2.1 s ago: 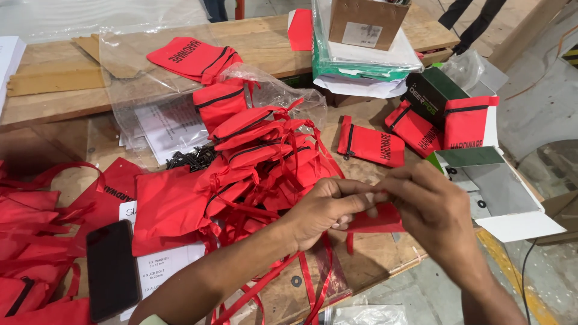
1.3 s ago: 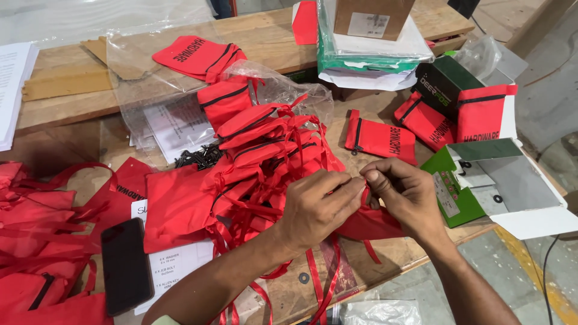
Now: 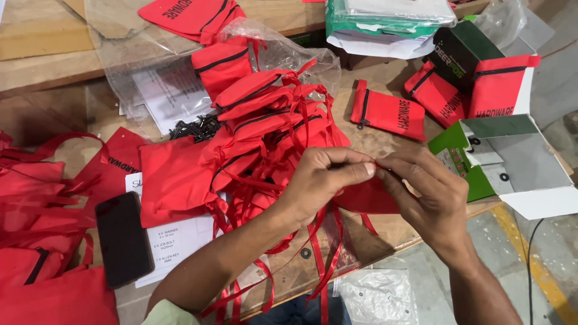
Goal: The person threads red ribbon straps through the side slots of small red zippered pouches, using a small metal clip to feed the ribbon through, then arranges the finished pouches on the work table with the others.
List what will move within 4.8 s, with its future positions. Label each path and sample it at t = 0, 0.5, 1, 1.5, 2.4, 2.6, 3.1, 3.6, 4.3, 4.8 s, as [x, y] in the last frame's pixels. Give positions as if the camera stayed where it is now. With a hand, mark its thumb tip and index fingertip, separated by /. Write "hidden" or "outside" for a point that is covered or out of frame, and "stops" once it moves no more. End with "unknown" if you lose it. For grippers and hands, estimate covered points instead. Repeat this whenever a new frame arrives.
red zippered HARDWARE pouch: [368, 196] [372, 199] [377, 196] [365, 209] [350, 210] [350, 212] [351, 216] [359, 214] [357, 213] [389, 107]
red ribbon strap: [317, 253] [315, 255] [313, 252] [308, 255] [311, 262] [312, 262] [312, 261] [317, 246] [336, 191] [373, 167]
long red ribbon: hidden hidden hidden hidden hidden hidden hidden [266, 295] [270, 283] [246, 288]
left hand: [369, 171]/[375, 165] [368, 174]/[375, 171] [364, 179]/[364, 176] [371, 166]/[382, 164] [373, 188]/[373, 169] [373, 186]/[377, 165] [369, 194]/[373, 179] [373, 184]/[377, 190] [370, 189]/[371, 187] [350, 193]/[352, 191]
right hand: [382, 175]/[384, 159] [380, 181]/[385, 165] [416, 170]/[408, 162] [398, 188]/[386, 175] [388, 167]/[390, 163] [389, 166]/[389, 161] [390, 177]/[376, 173] [384, 197]/[407, 174] [392, 195]/[404, 180] [418, 126]/[414, 111]

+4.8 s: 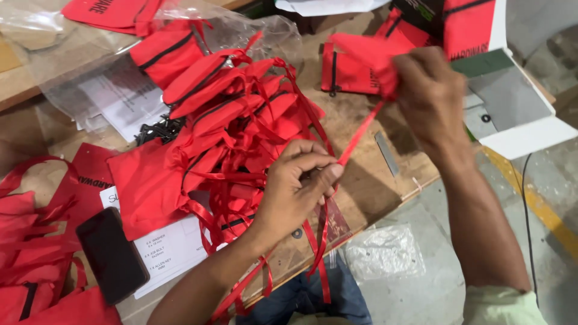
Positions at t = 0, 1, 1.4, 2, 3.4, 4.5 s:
red zippered HARDWARE pouch: [370, 61] [352, 71] [352, 71] [352, 71] [352, 71] [136, 85]
red ribbon strap: [359, 134] [349, 174] [361, 184] [364, 185] [327, 168] [223, 120]
long red ribbon: [242, 287] outside outside hidden [288, 274] [284, 272]
small flat metal blade: [387, 153] hidden hidden [354, 271] [355, 174] [361, 173]
left hand: [336, 170]/[339, 167] [343, 262]/[350, 254] [352, 283]/[361, 280] [355, 271]/[381, 243] [291, 287]/[292, 252] [284, 295]/[287, 260]
right hand: [404, 81]/[398, 65] [385, 229]/[385, 218] [371, 254]/[365, 245] [381, 271]/[380, 267] [367, 175]/[367, 141] [183, 74]/[164, 57]

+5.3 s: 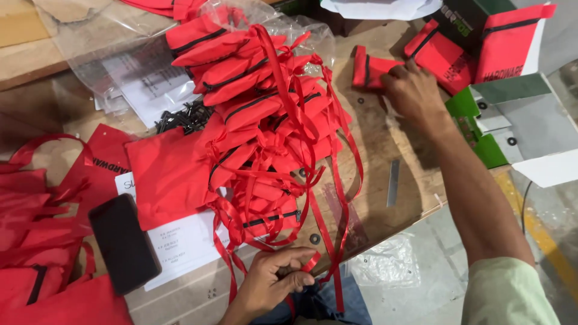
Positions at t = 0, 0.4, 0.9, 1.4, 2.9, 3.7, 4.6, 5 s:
red zippered HARDWARE pouch: [384, 72] [413, 131] [362, 171] stops
long red ribbon: [311, 263] [306, 260] [350, 243] [370, 224] [356, 293] [344, 292] [366, 282] [354, 290]
left hand: [309, 278]/[313, 252] [304, 271]/[307, 253] [343, 251]/[342, 244] [373, 238]/[357, 204] [364, 263]/[380, 241] [362, 249]/[360, 243] [368, 266]/[357, 269] [365, 236]/[362, 211]
right hand: [386, 98]/[386, 79] [423, 109]/[417, 102] [396, 159]/[383, 145] [378, 231]/[367, 225] [373, 257]/[366, 254] [366, 261]/[364, 255] [367, 280]/[367, 265] [387, 249]/[381, 245]

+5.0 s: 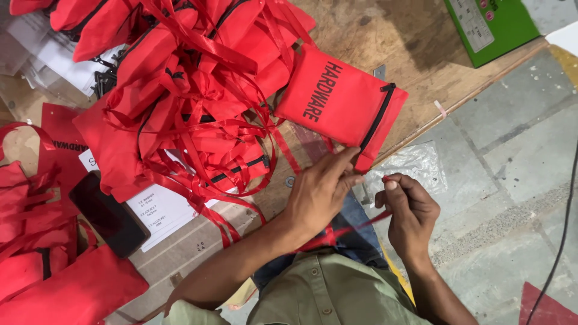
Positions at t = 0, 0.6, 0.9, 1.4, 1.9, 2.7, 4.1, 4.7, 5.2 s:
red zippered HARDWARE pouch: [341, 102] [344, 102] [345, 100] [344, 100] [341, 101] [336, 103] [330, 116] [358, 161] [291, 204]
long red ribbon: [352, 228] [353, 214] [354, 213] [354, 214] [352, 216] [352, 206] [353, 170] [328, 218] [293, 133]
left hand: [360, 177]/[355, 148] [365, 172]/[363, 151] [361, 169]/[361, 157] [361, 166]/[362, 163] [359, 165]/[361, 163] [358, 165]/[361, 154] [355, 184]/[345, 164] [328, 163]/[331, 148] [250, 179]/[262, 163]
right hand: [392, 185]/[386, 180] [387, 176]/[381, 166] [389, 174]/[383, 165] [387, 175]/[381, 166] [376, 174]/[379, 161] [369, 172]/[382, 137] [367, 150]/[364, 134] [394, 108]/[384, 94] [325, 116]/[324, 107]

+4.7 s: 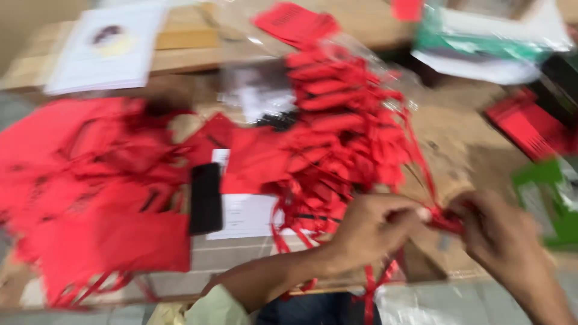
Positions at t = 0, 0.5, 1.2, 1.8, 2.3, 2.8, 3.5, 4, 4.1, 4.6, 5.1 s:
red zippered HARDWARE pouch: [444, 222] [366, 242] [369, 233] [377, 228] [389, 240] [389, 228] [407, 237] [413, 235] [410, 239] [393, 239] [391, 246]
long red ribbon: [388, 271] [382, 200] [397, 183] [398, 193] [407, 200] [404, 190] [411, 195] [414, 179] [414, 180] [391, 186] [416, 200]
left hand: [422, 216]/[423, 211] [355, 207]/[369, 201] [382, 187]/[392, 184] [379, 202]/[385, 201] [380, 206]/[391, 195] [388, 186]/[392, 198] [411, 204]/[404, 199] [405, 189]/[411, 172] [402, 193]/[414, 174] [403, 194]/[403, 185] [406, 190]/[412, 197]
right hand: [464, 215]/[458, 204] [400, 205]/[401, 199] [400, 194]/[404, 187] unknown

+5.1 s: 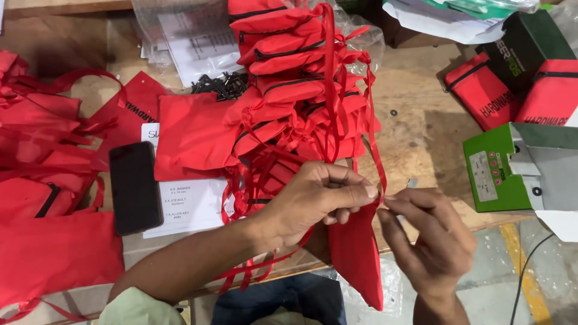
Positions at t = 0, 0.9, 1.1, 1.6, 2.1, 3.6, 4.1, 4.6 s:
red zippered HARDWARE pouch: [356, 253] [362, 251] [359, 243] [353, 243] [345, 242] stops
long red ribbon: [379, 202] [381, 193] [388, 195] [380, 189] [389, 191] [364, 199] [375, 196] [375, 198]
left hand: [370, 193]/[374, 198] [374, 199]/[380, 199] [368, 196]/[370, 195] [366, 185]/[377, 189] [382, 205]/[386, 188] [359, 192]/[362, 194] [369, 193]/[373, 197] [366, 193]/[371, 197]
right hand: [384, 208]/[395, 197] [385, 199]/[391, 189] [401, 190]/[409, 190] [401, 218]/[392, 201] [413, 192]/[406, 181] [371, 207]/[398, 181] [382, 199]/[385, 189] [382, 198]/[389, 189]

